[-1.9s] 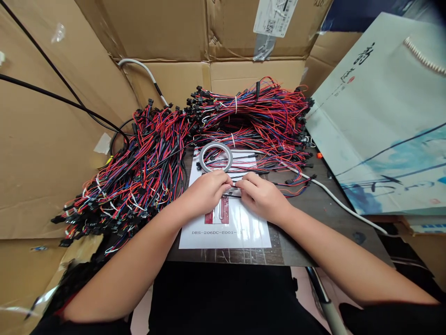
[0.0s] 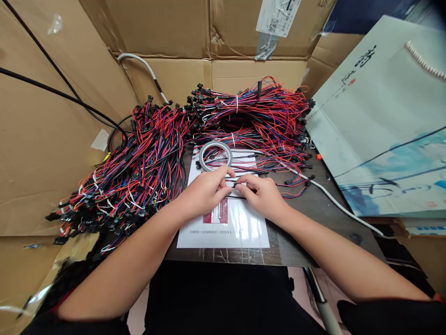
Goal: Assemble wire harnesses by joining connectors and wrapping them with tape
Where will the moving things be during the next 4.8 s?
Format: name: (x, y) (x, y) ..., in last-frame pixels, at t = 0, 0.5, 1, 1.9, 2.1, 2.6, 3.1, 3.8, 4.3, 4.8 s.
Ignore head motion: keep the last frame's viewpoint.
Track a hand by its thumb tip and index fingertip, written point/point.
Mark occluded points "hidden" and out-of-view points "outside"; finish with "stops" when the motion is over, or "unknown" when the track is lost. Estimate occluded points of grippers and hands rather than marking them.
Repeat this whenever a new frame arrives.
left hand: (229, 188)/(235, 179) (230, 189)/(233, 186) (232, 186)/(232, 191) (231, 186)/(227, 190) (230, 187)/(232, 185) (229, 186)/(235, 185) (230, 185)/(234, 182) (233, 186)/(234, 182) (233, 187)/(232, 190) (232, 186)/(230, 192)
right hand: (238, 187)/(237, 187) (237, 187)/(238, 189) (238, 183)/(241, 188) (237, 184)/(242, 196) (236, 185)/(241, 198) (238, 189)/(237, 190) (236, 190)/(235, 189) (239, 181)/(241, 183) (238, 183)/(239, 188) (238, 188)/(241, 183)

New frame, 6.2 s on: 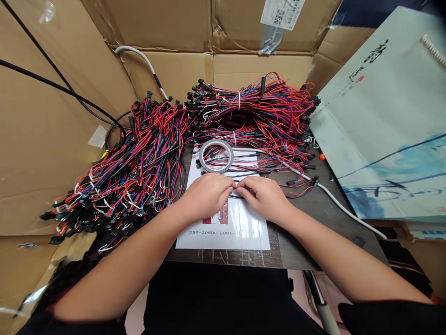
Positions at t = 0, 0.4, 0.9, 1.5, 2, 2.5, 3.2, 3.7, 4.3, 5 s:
red and black wire harness: (236, 186) (236, 187) (256, 186) (266, 191) (264, 188) (266, 191) (265, 190) (265, 192) (264, 189) (256, 187)
left hand: (231, 188)/(233, 190) (238, 192)/(233, 193) (232, 189)/(230, 191) (235, 189)/(231, 191) (235, 188)/(235, 190) (239, 190)/(237, 191) (236, 189)/(236, 191) (237, 191)/(237, 195) (234, 184)/(240, 175) (209, 174)/(208, 173)
right hand: (238, 189)/(240, 193) (238, 191)/(239, 192) (282, 190)/(284, 191) (318, 196)/(304, 190) (317, 192)/(311, 187) (321, 190)/(316, 186) (317, 190)/(314, 182) (319, 189)/(317, 187) (317, 190)/(315, 180) (267, 189)/(265, 183)

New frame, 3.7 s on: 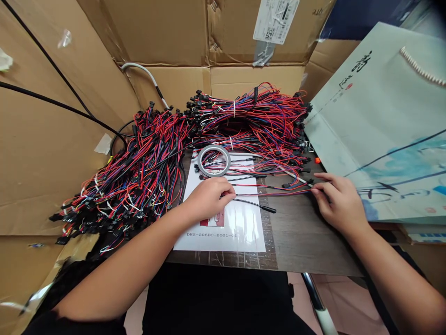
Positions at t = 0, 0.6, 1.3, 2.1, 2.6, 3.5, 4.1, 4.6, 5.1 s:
roll of black tape with gray sides: (214, 161) (214, 161) (214, 161) (216, 157) (272, 185) (261, 186) (255, 186) (255, 186) (255, 190)
red and black wire harness: (261, 195) (259, 192) (251, 190) (242, 191) (244, 195) stops
left hand: (234, 194)/(233, 198) (230, 187)/(236, 178) (206, 178)/(205, 177) (210, 171)/(214, 171) (253, 191)/(265, 180) (244, 189)/(252, 180) (238, 186)/(237, 188) (241, 182)/(235, 188) (241, 182)/(234, 188)
right hand: (314, 191)/(312, 189) (312, 193)/(309, 183) (261, 192)/(259, 186) (251, 191)/(244, 181) (287, 192)/(283, 182) (257, 193)/(258, 185) (253, 195)/(253, 187) (252, 194)/(255, 186) (250, 199)/(254, 188)

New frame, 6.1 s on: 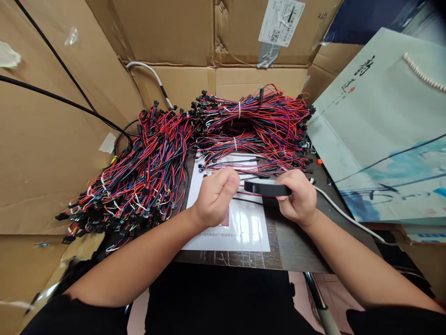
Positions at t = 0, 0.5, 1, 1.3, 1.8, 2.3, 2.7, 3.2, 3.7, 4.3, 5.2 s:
roll of black tape with gray sides: (268, 188) (250, 174) (232, 175) stops
left hand: (232, 175)/(235, 190) (250, 194)/(247, 192) (241, 184)/(239, 182) (245, 184)/(238, 183) (247, 185)/(247, 185) (247, 186)/(249, 184) (247, 185)/(249, 183) (244, 182)/(248, 180) (244, 181)/(247, 181) (244, 182)/(245, 183) (244, 183)/(252, 161)
right hand: (277, 194)/(274, 185) (271, 184)/(266, 165) (243, 188)/(236, 168) (250, 185)/(244, 173) (256, 187)/(254, 188) (252, 187)/(254, 191) (252, 186)/(252, 190) (250, 184)/(251, 188) (250, 185)/(253, 188) (249, 185)/(251, 191) (250, 184)/(250, 185)

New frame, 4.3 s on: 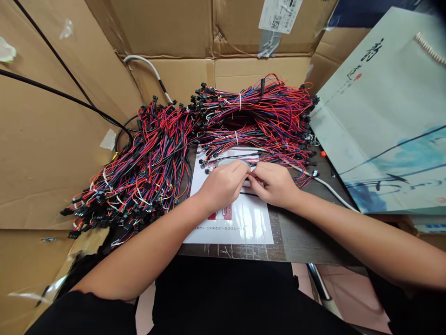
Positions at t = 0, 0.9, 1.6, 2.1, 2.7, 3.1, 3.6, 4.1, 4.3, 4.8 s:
roll of black tape with gray sides: (233, 168) (234, 166) (225, 158) (213, 154) (212, 159) stops
small piece of black tape: hidden (250, 168) (249, 175) (248, 181) (252, 172) (250, 171) (248, 175) (251, 180) hidden hidden
left hand: (246, 175)/(247, 176) (246, 176)/(253, 153) (243, 171)/(243, 167) (230, 166)/(233, 157) (253, 173)/(254, 178) (248, 172)/(247, 181) (243, 174)/(243, 182) (247, 183)/(246, 186) (241, 174)/(245, 166) (242, 182)/(237, 183)
right hand: (251, 177)/(253, 183) (252, 177)/(252, 178) (255, 197)/(256, 198) (259, 191)/(247, 184) (259, 193)/(247, 169) (267, 180)/(251, 165) (281, 167)/(273, 152) (256, 183)/(258, 186) (267, 174)/(264, 173) (250, 184)/(242, 165)

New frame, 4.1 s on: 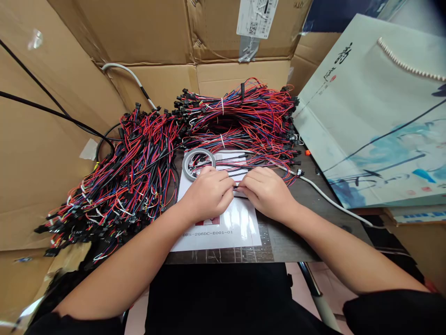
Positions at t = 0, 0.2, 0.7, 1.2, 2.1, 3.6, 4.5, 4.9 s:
red and black wire harness: (236, 191) (236, 191) (230, 187) (238, 190) (261, 188) (267, 184) stops
small piece of black tape: (236, 184) hidden hidden hidden (260, 185) (266, 183) stops
left hand: (232, 187)/(232, 190) (225, 178)/(230, 170) (228, 187)/(223, 188) (229, 189)/(225, 189) (259, 190)/(257, 193) (263, 186)/(260, 190) (262, 187)/(261, 191) (263, 188)/(259, 193)
right hand: (241, 187)/(244, 190) (251, 177)/(248, 176) (237, 188)/(227, 170) (251, 189)/(238, 176) (264, 189)/(258, 168) (275, 185)/(271, 185) (270, 187)/(269, 190) (269, 188)/(268, 189)

